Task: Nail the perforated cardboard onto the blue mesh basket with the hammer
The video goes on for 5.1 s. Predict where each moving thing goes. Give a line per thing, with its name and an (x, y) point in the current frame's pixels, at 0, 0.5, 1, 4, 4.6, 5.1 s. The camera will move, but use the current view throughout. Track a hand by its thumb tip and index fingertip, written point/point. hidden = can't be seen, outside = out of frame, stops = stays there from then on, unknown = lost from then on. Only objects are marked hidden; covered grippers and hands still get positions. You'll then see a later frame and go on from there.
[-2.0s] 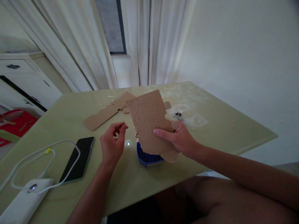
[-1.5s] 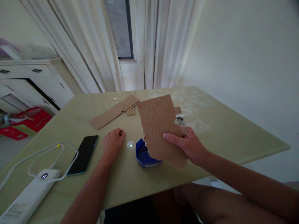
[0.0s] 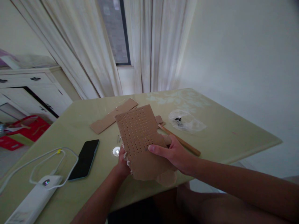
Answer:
perforated cardboard sheet: (143, 142) (139, 143) (148, 132) (141, 140) (140, 141) (145, 134)
right hand: (148, 150)/(146, 144) (145, 156)/(144, 148) (151, 141)/(150, 138) (148, 144)/(147, 141) (146, 145)/(145, 141) (148, 140)/(148, 137)

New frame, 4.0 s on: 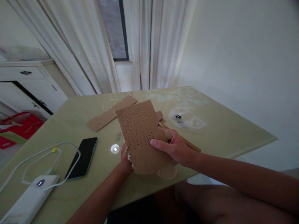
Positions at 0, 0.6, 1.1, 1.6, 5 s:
perforated cardboard sheet: (143, 138) (141, 139) (146, 132) (145, 129) (148, 134)
right hand: (150, 142)/(149, 139) (148, 143)/(146, 139) (150, 138)/(149, 135) (148, 139)/(148, 136) (155, 136)/(153, 134)

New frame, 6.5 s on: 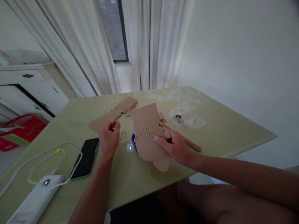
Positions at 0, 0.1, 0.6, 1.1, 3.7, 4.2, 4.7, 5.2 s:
perforated cardboard sheet: (149, 134) (151, 134) (152, 132) (151, 132) (132, 138) (132, 141) (141, 129) (138, 127)
small metal nail: (117, 123) (118, 126) (116, 134) hidden hidden hidden hidden hidden
left hand: (119, 123)/(119, 124) (117, 127)/(116, 128) (115, 133)/(114, 135) (125, 126)/(125, 124) unknown
right hand: (154, 137)/(153, 136) (155, 137)/(153, 135) (159, 133)/(156, 134) (158, 139)/(155, 133) (150, 138)/(149, 141) (150, 140)/(148, 141) (154, 130)/(153, 132) (148, 137)/(154, 143)

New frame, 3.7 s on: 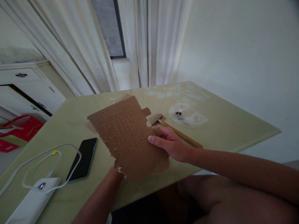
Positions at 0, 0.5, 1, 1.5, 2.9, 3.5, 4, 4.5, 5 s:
perforated cardboard sheet: (129, 138) (129, 141) (139, 128) (135, 126) (152, 131) (151, 127) (151, 129) (151, 129) (153, 130)
small metal nail: hidden hidden hidden (147, 137) (113, 133) hidden hidden hidden hidden
right hand: (148, 138)/(147, 141) (148, 140)/(147, 141) (152, 129)/(152, 131) (146, 137)/(153, 143) (158, 129)/(162, 125) (156, 127)/(161, 126) (154, 129)/(160, 127) (158, 121)/(160, 120) (161, 122)/(167, 109)

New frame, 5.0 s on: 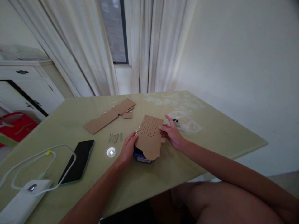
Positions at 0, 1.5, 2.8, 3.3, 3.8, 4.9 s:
perforated cardboard sheet: (150, 135) (150, 142) (152, 155) stops
left hand: (136, 134)/(137, 132) (125, 130)/(134, 132) (134, 131)/(136, 136) (132, 131)/(136, 136) (125, 129)/(131, 130) (124, 135)/(121, 151)
right hand: (158, 127)/(164, 116) (170, 148)/(161, 143) (173, 188)/(157, 190) (186, 200)/(158, 191) (178, 191)/(166, 180) (174, 139)/(178, 139)

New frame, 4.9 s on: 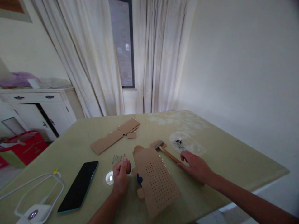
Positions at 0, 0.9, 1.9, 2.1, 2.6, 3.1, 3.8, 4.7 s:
hammer with wooden handle: (174, 158) (174, 158) (174, 158) (174, 158) (174, 158) (170, 155) (171, 146) (167, 131)
left hand: (128, 156)/(123, 174) (129, 159)/(125, 177) (127, 158)/(126, 176) (126, 156)/(126, 174) (126, 152)/(126, 171) (130, 149)/(130, 155) (140, 155)/(138, 152) (128, 150)/(132, 148)
right hand: (179, 163)/(183, 163) (178, 165)/(180, 164) (176, 162)/(179, 163) (176, 162)/(179, 163) (176, 162)/(181, 165) (175, 162)/(181, 165) (174, 155)/(180, 162) (164, 141)/(167, 150)

